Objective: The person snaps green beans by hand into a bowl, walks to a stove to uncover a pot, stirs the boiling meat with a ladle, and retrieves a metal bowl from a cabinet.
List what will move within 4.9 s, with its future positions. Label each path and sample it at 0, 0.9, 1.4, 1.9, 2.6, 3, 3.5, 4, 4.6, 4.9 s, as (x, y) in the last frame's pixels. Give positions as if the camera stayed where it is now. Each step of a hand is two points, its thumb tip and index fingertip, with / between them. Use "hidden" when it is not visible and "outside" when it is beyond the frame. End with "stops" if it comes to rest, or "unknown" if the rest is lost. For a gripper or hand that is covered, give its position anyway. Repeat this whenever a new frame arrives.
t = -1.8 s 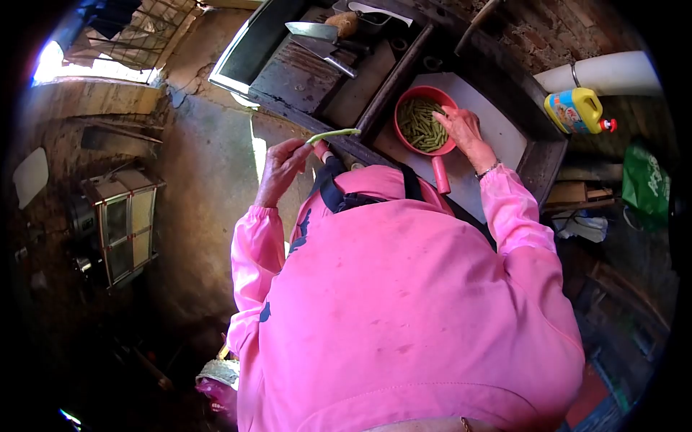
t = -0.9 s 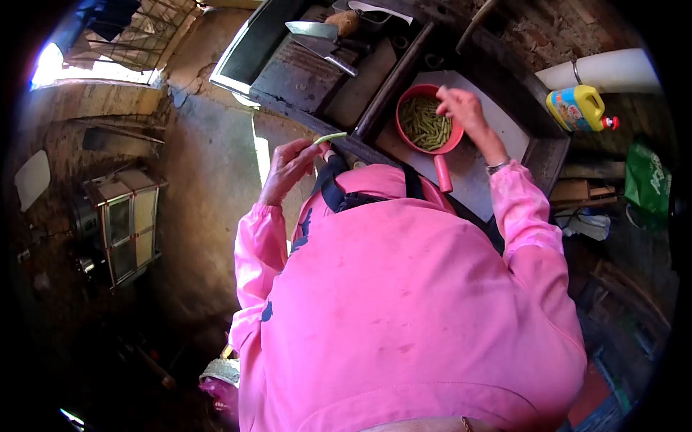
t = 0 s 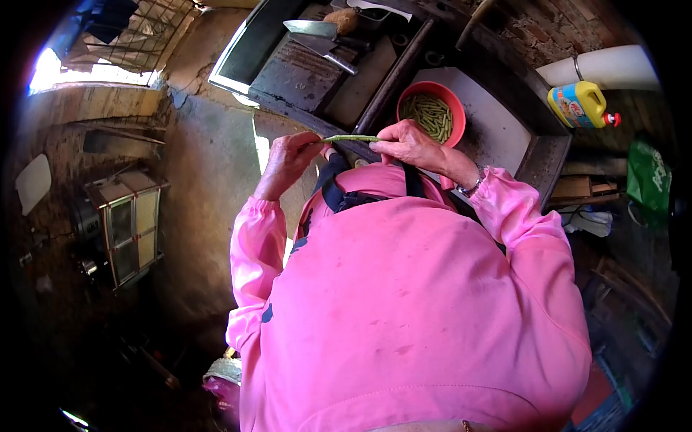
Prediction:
long green bean: (349, 137) (346, 132) (351, 136) (334, 117) (349, 120) (299, 132) (318, 119) (319, 130) (356, 111) (362, 99)
left hand: (321, 145)/(320, 145) (324, 149)/(327, 154) (336, 144)/(335, 140) (323, 132)/(330, 136) (332, 124)/(339, 130) (286, 112)/(298, 109) (300, 104)/(311, 100) (305, 101)/(317, 99) (341, 105)/(351, 103) (353, 122)/(364, 125)
right hand: (375, 148)/(385, 159) (433, 106)/(435, 99) (367, 142)/(369, 147) (436, 101)/(442, 101) (366, 119)/(362, 126) (426, 106)/(431, 104) (330, 138)/(331, 150) (380, 104)/(362, 119) (362, 107)/(350, 114) (365, 97)/(357, 106)

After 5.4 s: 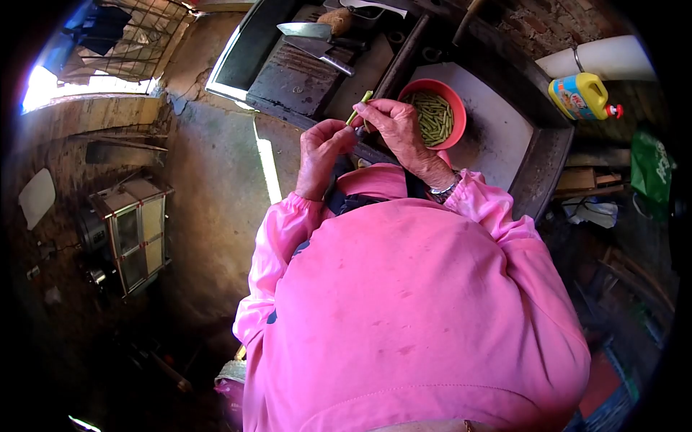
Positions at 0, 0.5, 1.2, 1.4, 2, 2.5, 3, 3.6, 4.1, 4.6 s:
long green bean: (359, 108) (424, 98) hidden hidden hidden hidden hidden hidden hidden hidden
left hand: (348, 128)/(352, 128) (357, 150)/(356, 146) (311, 178)/(312, 182) (301, 191)/(302, 194) (299, 214)/(301, 217) (303, 214)/(304, 216) (305, 208)/(304, 213) (308, 217)/(308, 217) (309, 221)/(308, 223) (310, 222)/(309, 223)
right hand: (361, 107)/(357, 120) (425, 104)/(427, 107) (437, 153)/(445, 160) (450, 149)/(456, 151) (397, 155)/(400, 144) (401, 161)/(405, 157) (408, 154)/(405, 155) (406, 156)/(403, 154) (407, 153)/(404, 156) (392, 149)/(393, 145)

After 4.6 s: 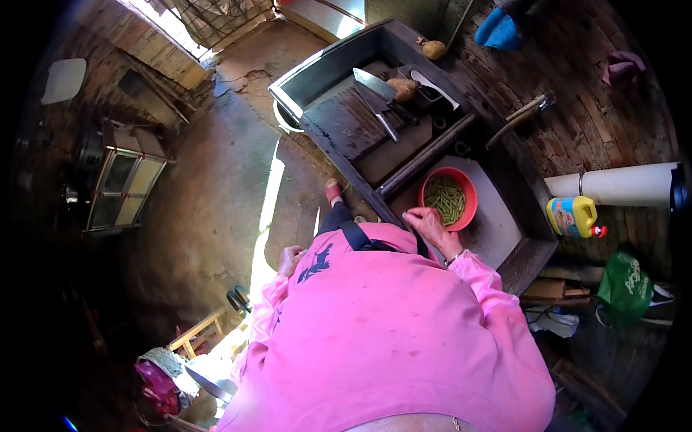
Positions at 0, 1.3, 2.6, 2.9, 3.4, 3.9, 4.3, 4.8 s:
steel-handled cleaver: (377, 110) (372, 119) (364, 121) stops
black-handled kitchen knife: (384, 91) (384, 91) (384, 91) (378, 99) (381, 104) stops
left hand: (306, 251)/(304, 252) (284, 219)/(282, 222) (284, 212)/(281, 213) (287, 214)/(284, 215) (284, 231)/(281, 233) (286, 223)/(283, 226) (330, 177)/(328, 171) (309, 200)/(302, 193)
right hand: (408, 216)/(409, 213) (384, 146)/(389, 139) (400, 121)/(406, 116) (393, 125)/(393, 135) (396, 130)/(397, 140) (389, 117)/(386, 119) (292, 165)/(286, 155) (275, 201)/(266, 189)

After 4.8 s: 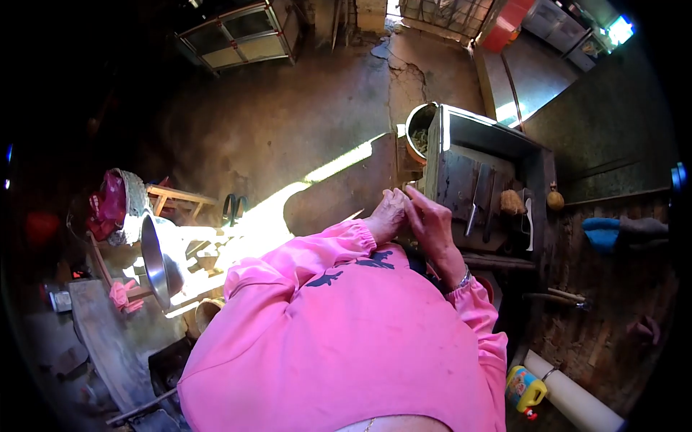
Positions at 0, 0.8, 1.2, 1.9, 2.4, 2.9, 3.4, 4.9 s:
left hand: (406, 218)/(405, 207) (366, 191)/(376, 198) (328, 172)/(339, 177) (290, 200)/(290, 201) (258, 251)/(258, 253) (245, 227)/(244, 227) (252, 196)/(251, 197) (181, 97)/(180, 103)
right hand: (407, 204)/(408, 188) (360, 200)/(360, 191) (318, 163)/(319, 152) (325, 179)/(320, 175) (319, 176)/(320, 175) (348, 175)/(353, 180) (369, 139)/(375, 143) (267, 71)/(272, 74)

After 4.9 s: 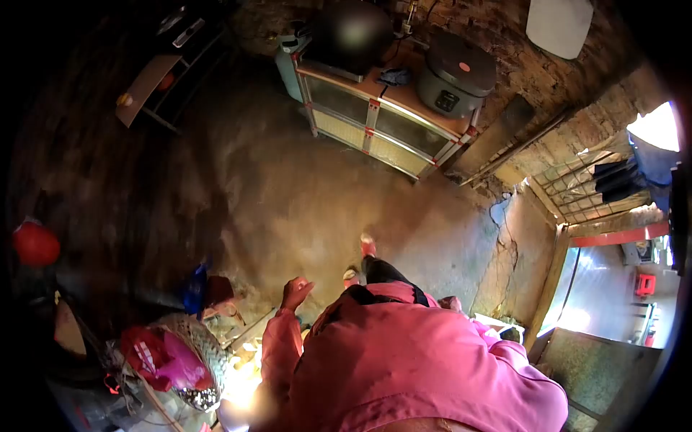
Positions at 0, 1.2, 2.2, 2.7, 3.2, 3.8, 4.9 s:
pressure cooker lid with black handle: (350, 27) (350, 27) (350, 27) (358, 19) (359, 20) (358, 12) (463, 47)
left hand: (313, 283)/(307, 286) (294, 25)/(294, 30) (313, 35)/(315, 39) (323, 29)/(318, 31) (327, 29)/(322, 35) (324, 33)/(322, 41) (327, 27)/(321, 35)
right hand: (437, 301)/(438, 306) (373, 95)/(376, 101) (358, 62)/(357, 69) (324, 19)/(320, 28) (328, 19)/(323, 26) (329, 11)/(324, 16) (430, 39)/(423, 42)

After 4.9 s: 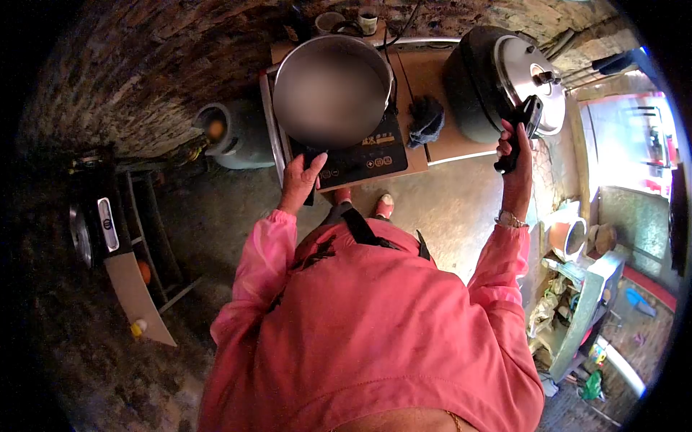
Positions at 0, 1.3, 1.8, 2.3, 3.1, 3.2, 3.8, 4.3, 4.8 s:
left hand: (325, 156)/(319, 168) (324, 157)/(318, 167) (324, 155)/(319, 164) (307, 158)/(308, 169) (279, 237)/(283, 242) (278, 227)/(281, 233) (278, 187)/(280, 195) (285, 208)/(287, 214) (355, 255)/(349, 253)
right hand: (521, 126)/(503, 123) (526, 128)/(500, 121) (533, 155)/(511, 148) (487, 213)/(475, 212) (438, 205)/(434, 210) (439, 210)/(434, 214) (412, 260)/(410, 261) (413, 270)/(409, 268) (444, 304)/(438, 303)

